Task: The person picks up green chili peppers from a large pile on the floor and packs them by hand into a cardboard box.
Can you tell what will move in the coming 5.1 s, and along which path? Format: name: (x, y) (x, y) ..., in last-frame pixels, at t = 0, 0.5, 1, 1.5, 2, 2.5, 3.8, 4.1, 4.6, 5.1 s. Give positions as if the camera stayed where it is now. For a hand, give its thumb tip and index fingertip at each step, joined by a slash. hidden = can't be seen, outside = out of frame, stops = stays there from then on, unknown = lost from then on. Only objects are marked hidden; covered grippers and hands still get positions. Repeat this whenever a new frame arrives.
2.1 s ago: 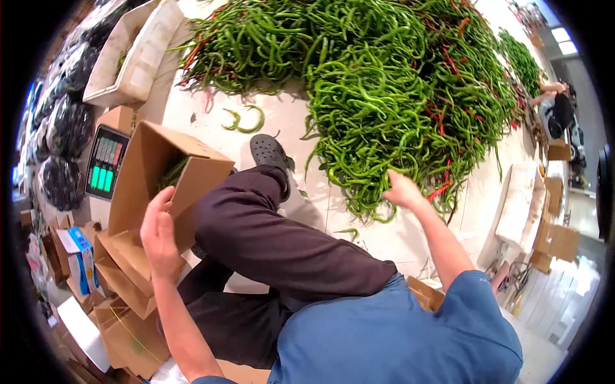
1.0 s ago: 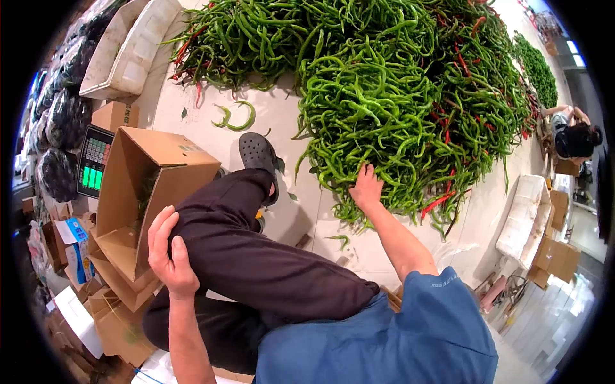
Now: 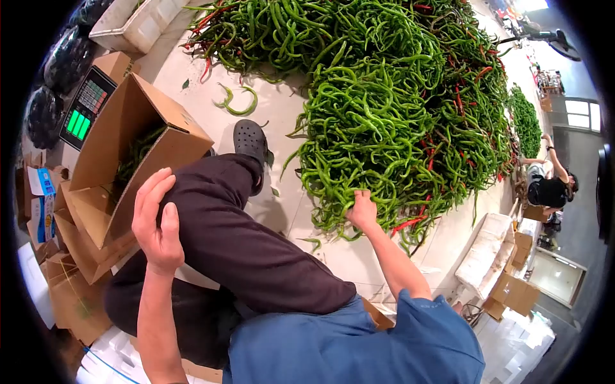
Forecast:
bunch of green chili peppers: (356, 197) (366, 212) (440, 201) (440, 130) hidden (31, 173) (68, 166) (72, 169) (77, 147) (131, 173)
left hand: (168, 207)/(170, 179) (168, 207)/(170, 180) (172, 205)/(172, 181) (180, 208)/(170, 181) (39, 191)/(41, 178) (46, 209)/(46, 202) (79, 168)/(82, 154) (78, 170)/(86, 154) (71, 154)/(94, 131) (122, 169)/(120, 162)
right hand: (347, 209)/(356, 192) (369, 229)/(374, 205) (451, 207)/(446, 189) (483, 153)/(450, 101) unknown

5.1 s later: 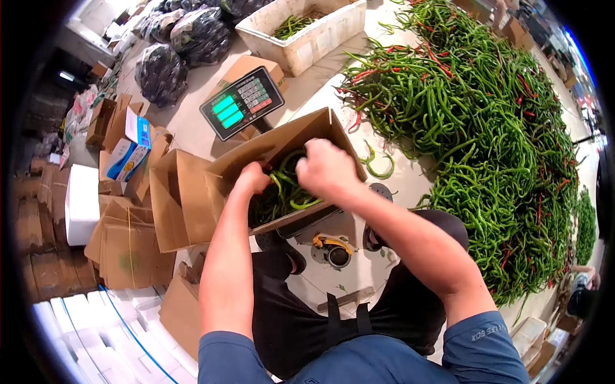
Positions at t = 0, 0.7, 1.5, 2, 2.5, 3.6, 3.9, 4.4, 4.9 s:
bunch of green chili peppers: (283, 190) (291, 175) hidden hidden hidden hidden hidden hidden hidden
bunch of green chili peppers: hidden hidden hidden hidden hidden (434, 291) (436, 298) (443, 297) (453, 291)
left hand: (272, 182)/(268, 173) (352, 186)/(337, 183) (287, 188)/(279, 169) (256, 185)/(258, 174) (239, 181)/(242, 170) (212, 211)/(209, 202) (223, 213)/(220, 206) (241, 219)/(240, 214) (241, 225)/(241, 220)
right hand: (304, 162)/(314, 154) (462, 118)/(453, 109) (425, 295)/(423, 293) (426, 311)/(434, 306) (451, 293)/(456, 296) (444, 292)/(450, 301) (443, 302)/(449, 309) (452, 305)/(454, 310) (462, 301)/(466, 307)

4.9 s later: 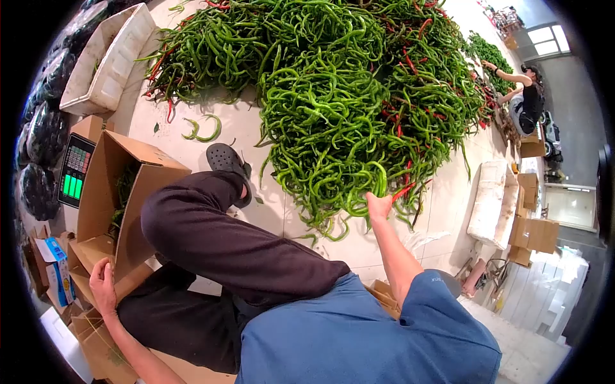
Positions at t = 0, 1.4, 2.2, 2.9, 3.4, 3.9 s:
bunch of green chili peppers: (368, 187) (105, 117) (126, 167) (143, 201) (143, 201) hidden
left hand: (106, 264)/(107, 260) (47, 252)/(53, 236) (52, 262)/(53, 256) (57, 253)/(57, 246) (120, 257)/(121, 255) (119, 245)/(116, 233)
right hand: (369, 193)/(381, 196) (34, 228)/(37, 203) (74, 228)/(73, 221) (92, 169)/(89, 158) (298, 220)/(304, 221) (315, 215)/(317, 220)

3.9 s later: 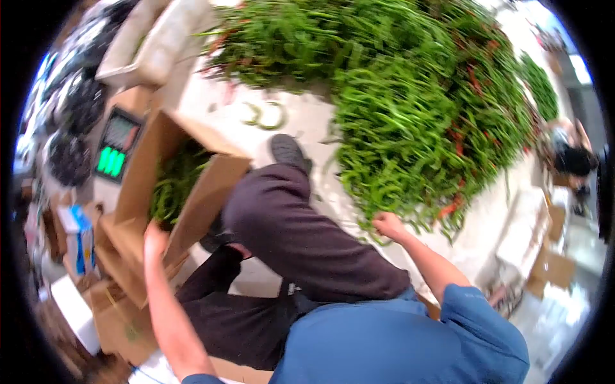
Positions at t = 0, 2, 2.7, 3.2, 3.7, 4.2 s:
bunch of green chili peppers: hidden hidden (392, 209) (456, 197) (494, 170) (513, 101)

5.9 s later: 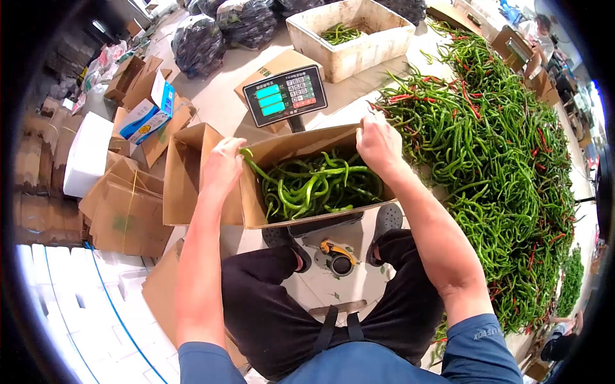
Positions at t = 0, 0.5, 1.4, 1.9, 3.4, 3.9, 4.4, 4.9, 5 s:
long green chili pepper: (357, 152) (362, 134) (312, 159) (343, 132) (363, 188) (363, 188) hidden hidden hidden
green chili pepper: (254, 165) (246, 137) (299, 200) hidden hidden hidden hidden hidden hidden
left hand: (238, 154)/(241, 141) (240, 144)/(240, 135) (280, 202)/(302, 195) (281, 209)/(283, 213) (355, 185)/(369, 167) (353, 166)/(352, 165) (354, 158)/(358, 145) (242, 218)/(242, 202) (233, 240)/(232, 226)
right hand: (362, 130)/(370, 125) (380, 125)/(383, 118) (305, 169)/(299, 160) (304, 154)/(296, 151) (427, 100)/(428, 93) (472, 137)/(470, 129) (400, 328)/(408, 321) (419, 290)/(434, 287) (420, 278)/(436, 275)

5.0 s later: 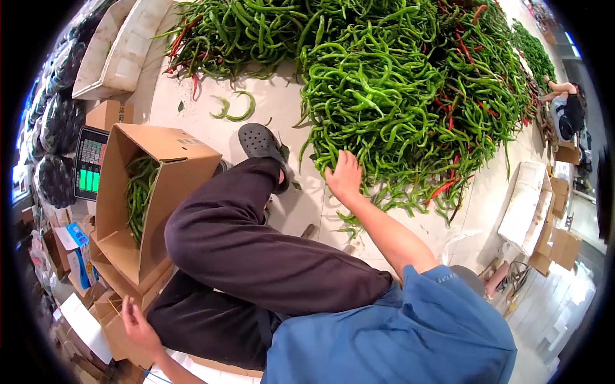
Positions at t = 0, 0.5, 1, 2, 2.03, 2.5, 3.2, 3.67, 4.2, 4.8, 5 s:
bunch of green chili peppers: hidden hidden (342, 168) (391, 186) (393, 185) (433, 187) (397, 180) (415, 161) (399, 96) hidden (31, 240)
green leaf sprig: hidden hidden hidden hidden hidden hidden hidden (123, 307) (160, 310) (148, 297) (161, 294)
left hand: (130, 306)/(125, 296) (137, 303)/(138, 297) (137, 296)/(138, 290) (135, 292)/(133, 284) (135, 292)/(133, 284) (142, 295)/(137, 286) (408, 227)/(423, 209) (112, 318)/(100, 307) (150, 311)/(148, 307) (143, 301)/(142, 296) (156, 298)/(155, 292)
right hand: (330, 169)/(346, 150) (327, 155)/(354, 145) (338, 177)/(353, 158) (417, 203)/(405, 161) (421, 203)/(408, 159) (477, 200)/(457, 135) (428, 202)/(403, 132) (459, 177)/(434, 109) (569, 123)/outside unknown

